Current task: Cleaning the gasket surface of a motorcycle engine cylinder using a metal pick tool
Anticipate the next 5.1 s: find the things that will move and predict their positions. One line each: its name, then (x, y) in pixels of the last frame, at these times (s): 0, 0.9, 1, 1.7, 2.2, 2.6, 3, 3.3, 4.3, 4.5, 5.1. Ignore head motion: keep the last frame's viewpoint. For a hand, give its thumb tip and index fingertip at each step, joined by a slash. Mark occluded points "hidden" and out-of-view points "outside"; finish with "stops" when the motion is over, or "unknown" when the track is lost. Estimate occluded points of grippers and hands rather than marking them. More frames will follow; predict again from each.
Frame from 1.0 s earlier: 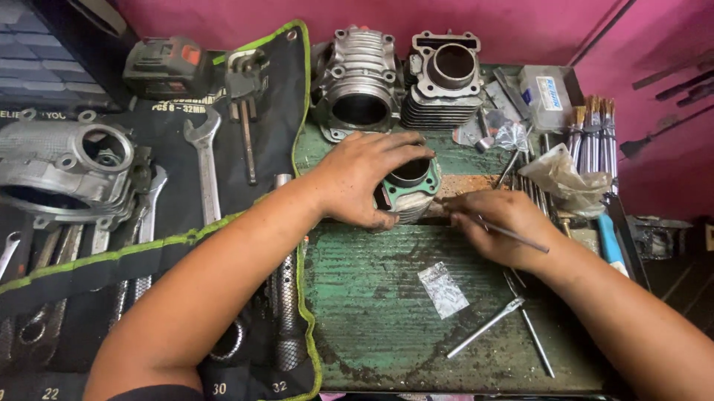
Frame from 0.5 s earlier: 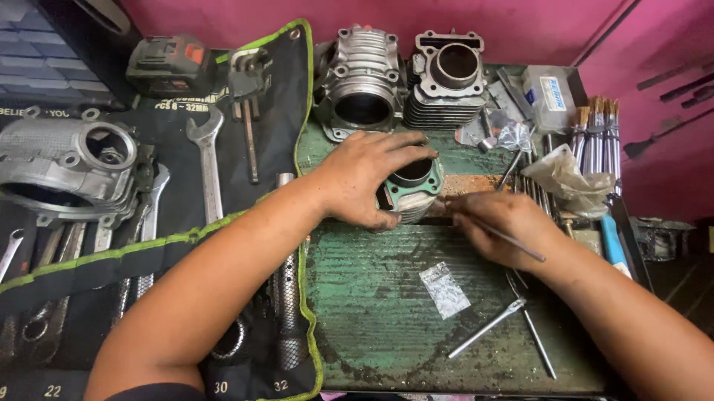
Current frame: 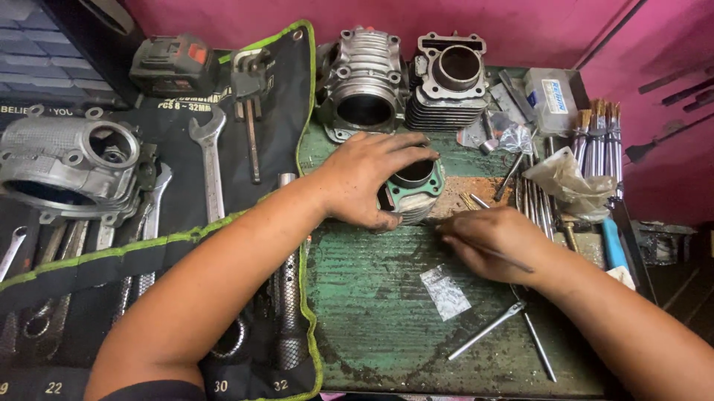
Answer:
left hand: (392, 221)/(437, 150) (398, 220)/(433, 149) (399, 221)/(432, 150) (401, 221)/(434, 149) (404, 221)/(431, 147) (408, 218)/(430, 145) (410, 218)/(431, 144) (409, 219)/(430, 146) (421, 203)/(428, 144) stops
right hand: (447, 242)/(440, 240) (459, 225)/(458, 221) (459, 225)/(455, 220) (452, 237)/(449, 230) (446, 239)/(442, 232) (453, 236)/(448, 227) (444, 238)/(437, 233) (445, 241)/(435, 233) (441, 246)/(434, 237) (446, 236)/(440, 228) (441, 242)/(435, 233)

